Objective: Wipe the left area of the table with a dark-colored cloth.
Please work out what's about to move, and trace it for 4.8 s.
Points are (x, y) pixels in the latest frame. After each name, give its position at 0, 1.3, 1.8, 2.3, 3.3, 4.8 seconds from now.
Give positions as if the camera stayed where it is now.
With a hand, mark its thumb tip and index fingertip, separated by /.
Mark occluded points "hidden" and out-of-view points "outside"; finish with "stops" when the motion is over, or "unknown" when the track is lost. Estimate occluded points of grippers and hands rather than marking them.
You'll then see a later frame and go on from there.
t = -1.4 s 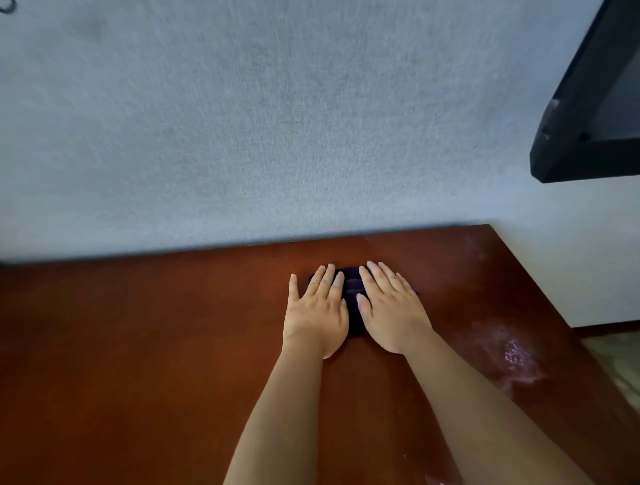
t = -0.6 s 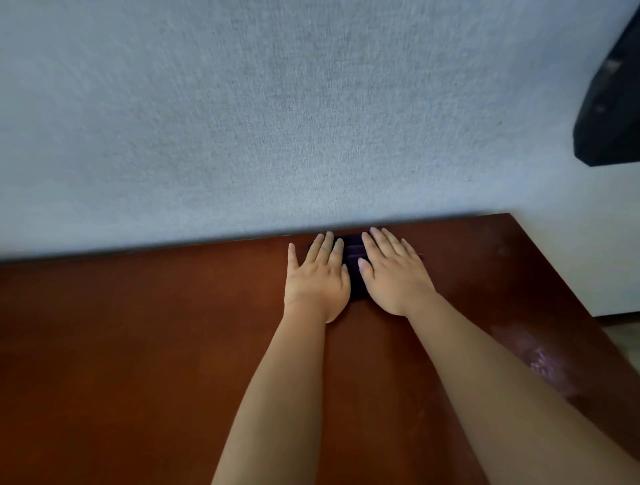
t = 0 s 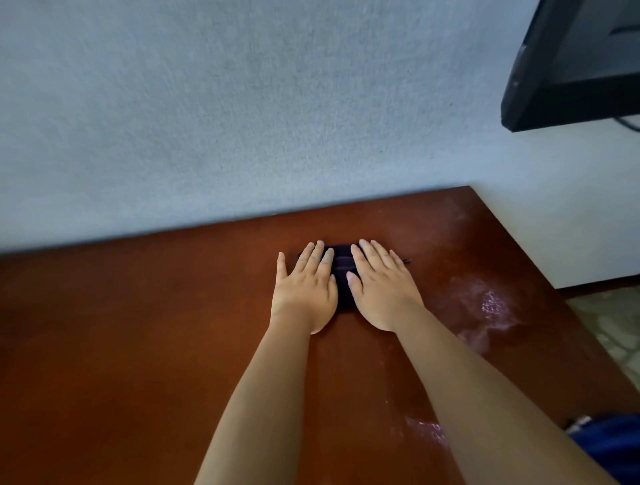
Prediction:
dark purple folded cloth: (343, 276) (355, 277) (361, 238) (365, 223) (382, 223) (425, 208)
left hand: (331, 270)/(328, 241) (344, 271)/(338, 244) (352, 232)/(347, 208) (355, 218)/(348, 197) (376, 219)/(367, 197) (420, 202)/(409, 182)
right hand: (350, 268)/(355, 238) (362, 270)/(368, 240) (366, 229)/(370, 207) (370, 215)/(373, 193) (388, 214)/(386, 192) (431, 199)/(429, 177)

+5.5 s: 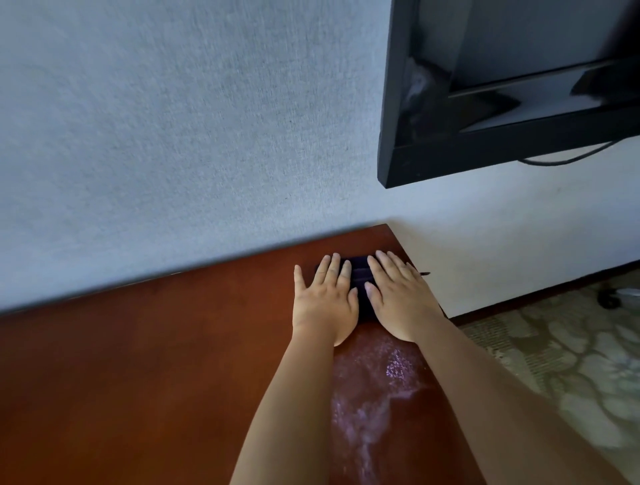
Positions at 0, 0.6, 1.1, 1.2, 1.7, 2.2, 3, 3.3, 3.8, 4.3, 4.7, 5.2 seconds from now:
dark purple folded cloth: (361, 287) (364, 248) (374, 300) (376, 315) (379, 294) (379, 264) (401, 362) (400, 322) (399, 299) (413, 372) (385, 390) (357, 314)
left hand: (353, 284)/(345, 255) (357, 244)/(350, 221) (365, 298)/(359, 267) (368, 313)/(361, 280) (372, 290)/(368, 260) (372, 259)/(367, 235) (394, 353)/(398, 314) (392, 316)/(395, 283) (391, 293)/(389, 264) (405, 366)/(407, 324) (376, 385)/(379, 338) (350, 311)/(353, 278)
right hand: (366, 278)/(370, 252) (369, 240)/(370, 217) (382, 295)/(387, 264) (386, 310)/(390, 277) (387, 286)/(390, 257) (387, 258)/(391, 232) (410, 357)/(424, 317) (408, 316)/(416, 283) (406, 295)/(415, 264) (422, 372)/(440, 329) (391, 389)/(409, 343) (364, 309)/(372, 276)

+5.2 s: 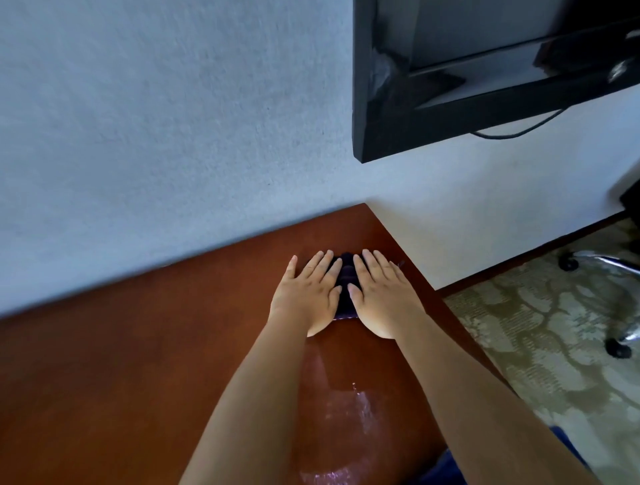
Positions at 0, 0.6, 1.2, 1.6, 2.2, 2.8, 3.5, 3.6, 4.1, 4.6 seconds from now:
dark purple folded cloth: (345, 285) (320, 313) (309, 371) (289, 306) (301, 346) (310, 430) (341, 319) (342, 323) (370, 393) (403, 340)
left hand: (338, 282)/(338, 253) (313, 314)/(306, 281) (300, 372)/(292, 330) (280, 305)/(273, 275) (290, 347)/(281, 310) (300, 433)/(288, 379) (335, 318)/(326, 284) (336, 323)/(326, 289) (363, 394)/(353, 346) (400, 336)/(392, 298)
right hand: (350, 279)/(355, 250) (326, 307)/(331, 272) (314, 363)/(314, 319) (292, 298)/(292, 266) (305, 342)/(308, 302) (314, 422)/(316, 366) (346, 311)/(347, 277) (348, 315)/(350, 281) (376, 389)/(381, 341) (410, 335)/(413, 297)

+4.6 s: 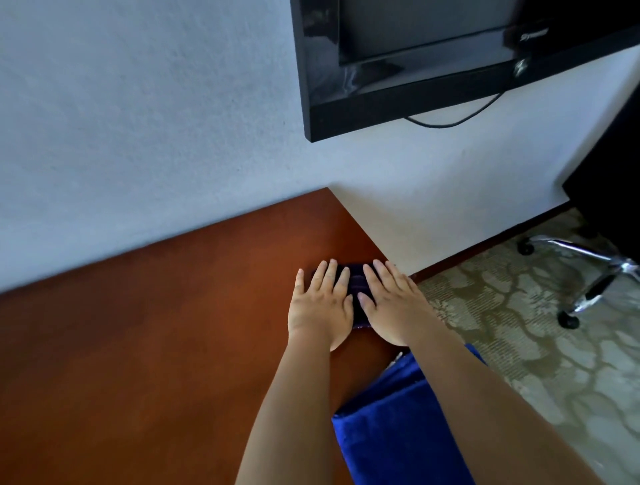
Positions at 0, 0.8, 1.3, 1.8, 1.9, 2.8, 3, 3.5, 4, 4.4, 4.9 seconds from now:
dark purple folded cloth: (356, 295) (348, 307) (339, 299) (280, 387) (272, 409) outside outside outside (189, 385) (187, 293) (188, 255)
left hand: (351, 290)/(346, 261) (342, 304)/(340, 272) (333, 294)/(334, 265) (268, 390)/(270, 345) (260, 413)/(259, 362) outside outside outside (175, 387)/(174, 345) (174, 291)/(176, 265) (175, 252)/(176, 232)
right hand: (361, 289)/(365, 260) (353, 302)/(360, 270) (346, 294)/(357, 264) (283, 383)/(297, 337) (274, 401)/(288, 351) outside outside outside (189, 379)/(195, 335) (188, 288)/(195, 259) (188, 248)/(195, 226)

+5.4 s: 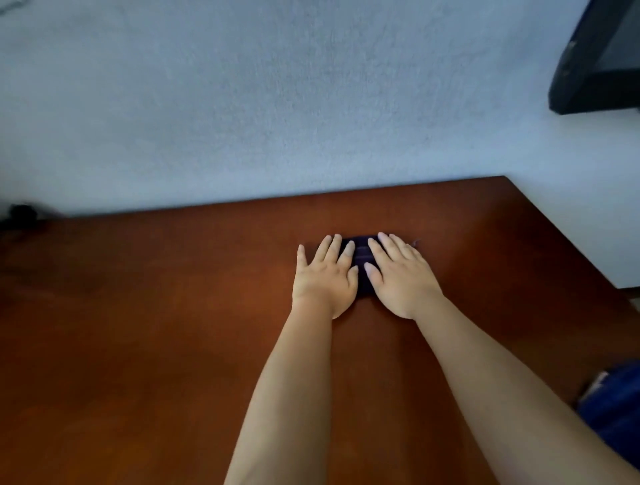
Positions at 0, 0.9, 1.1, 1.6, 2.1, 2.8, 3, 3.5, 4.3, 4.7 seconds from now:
dark purple folded cloth: (361, 266) outside outside outside (25, 449) outside outside outside outside outside
left hand: (354, 263)/(349, 237) outside/(342, 480) outside outside/(164, 450) (12, 444)/(27, 391) outside outside outside outside outside
right hand: (368, 261)/(371, 235) outside/(380, 468) outside outside/(196, 438) outside/(50, 380) outside outside outside outside outside

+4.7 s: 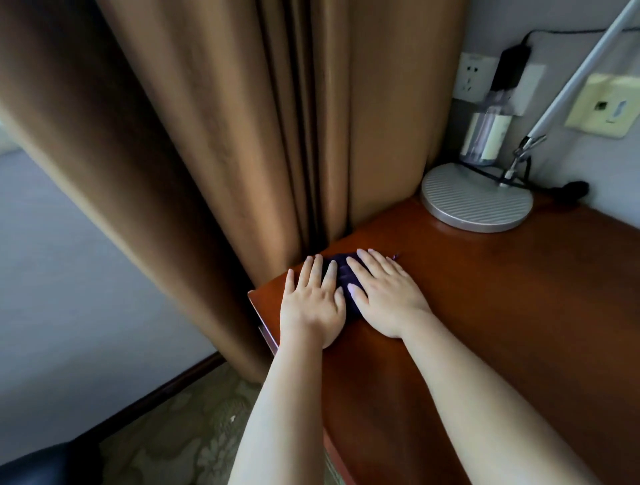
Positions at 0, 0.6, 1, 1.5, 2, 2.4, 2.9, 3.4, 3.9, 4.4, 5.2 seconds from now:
dark purple folded cloth: (345, 286) (401, 232) (423, 267) outside outside outside outside outside outside outside outside
left hand: (338, 280)/(331, 251) (395, 225)/(392, 204) (418, 262)/(413, 236) outside/(486, 413) outside outside outside outside outside outside outside
right hand: (349, 278)/(347, 249) (405, 224)/(408, 204) (431, 262)/(437, 237) outside/(525, 418) outside outside outside outside outside outside outside

